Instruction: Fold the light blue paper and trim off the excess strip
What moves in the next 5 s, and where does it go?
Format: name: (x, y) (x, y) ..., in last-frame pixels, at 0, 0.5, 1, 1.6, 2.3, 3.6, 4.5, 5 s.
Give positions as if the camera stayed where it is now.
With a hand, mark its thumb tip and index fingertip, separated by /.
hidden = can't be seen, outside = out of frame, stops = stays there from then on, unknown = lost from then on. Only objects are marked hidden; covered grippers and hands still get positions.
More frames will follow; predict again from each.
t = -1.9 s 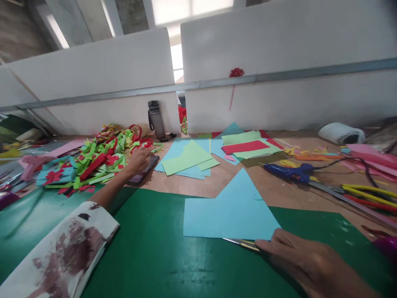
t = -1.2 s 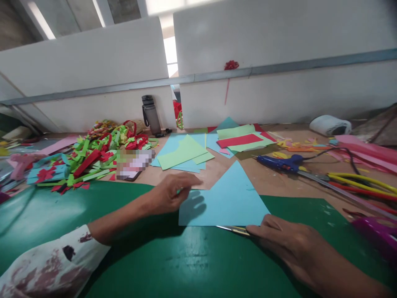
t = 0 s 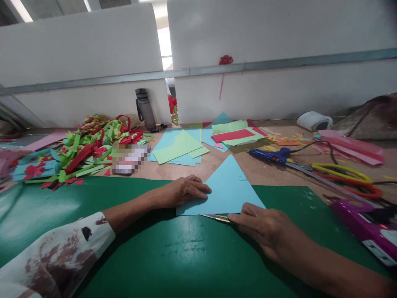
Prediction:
yellow craft knife: (227, 219) (219, 219) (211, 218) (206, 219) (203, 227) (290, 195) stops
left hand: (203, 198)/(210, 203) (203, 197)/(210, 203) (201, 197)/(210, 203) (202, 200)/(211, 205) (201, 200)/(210, 205) (198, 194)/(198, 186) (209, 190)/(209, 182) (222, 193)/(224, 188)
right hand: (243, 225)/(234, 231) (229, 222)/(222, 227) (223, 221)/(216, 226) (223, 223)/(213, 227) (222, 229)/(210, 233) (259, 196)/(255, 192) (256, 197)/(250, 193) (247, 179)/(243, 177)

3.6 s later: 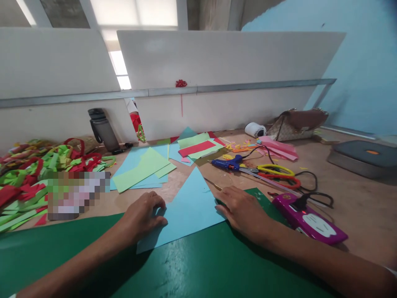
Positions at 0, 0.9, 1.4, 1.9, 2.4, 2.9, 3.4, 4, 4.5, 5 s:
light blue paper sheet: (189, 209) (190, 207) (194, 207) (187, 214) (188, 206) (180, 203) (178, 197) (185, 209) (180, 216) (181, 217)
light blue paper strip: hidden hidden hidden (190, 176) (215, 169) stops
left hand: (163, 218)/(162, 209) (173, 211)/(174, 201) (186, 211)/(189, 204) (164, 190)/(167, 186) (171, 223)/(174, 219) (183, 243)/(172, 232) (163, 215)/(158, 226) (180, 229)/(171, 231) (179, 223)/(174, 218) (182, 218)/(175, 222)
right hand: (219, 205)/(216, 202) (217, 207)/(212, 204) (208, 190)/(206, 188) (208, 162)/(208, 159) (207, 220)/(203, 220) (209, 217)/(202, 219) (206, 192)/(199, 182) (200, 197)/(196, 203) (197, 200)/(197, 210) (199, 204)/(190, 195)

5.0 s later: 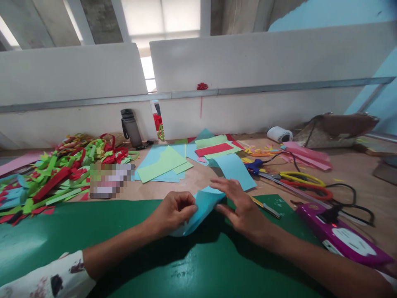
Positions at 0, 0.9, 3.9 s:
light blue paper sheet: (200, 209) (201, 260) (205, 224)
left hand: (202, 210)/(194, 213) (147, 231)/(143, 232) unknown
right hand: (217, 201)/(209, 191) (265, 243)/(257, 257) (240, 220)/(238, 225)

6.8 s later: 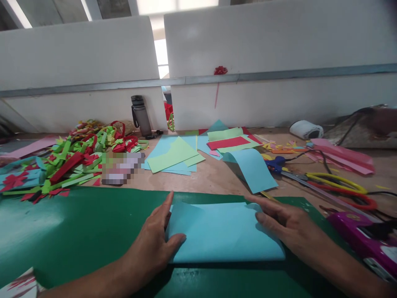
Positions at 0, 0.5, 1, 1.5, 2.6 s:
light blue paper sheet: (223, 233) (224, 234) (220, 236) (222, 236) (229, 241)
left hand: (180, 232)/(169, 193) (183, 234)/(196, 210) outside/(222, 236) outside/(214, 231) (212, 272)/(225, 238)
right hand: (253, 211)/(245, 197) (244, 215)/(238, 212) (246, 200)/(241, 192) (243, 211)/(241, 187) (244, 227)/(244, 229)

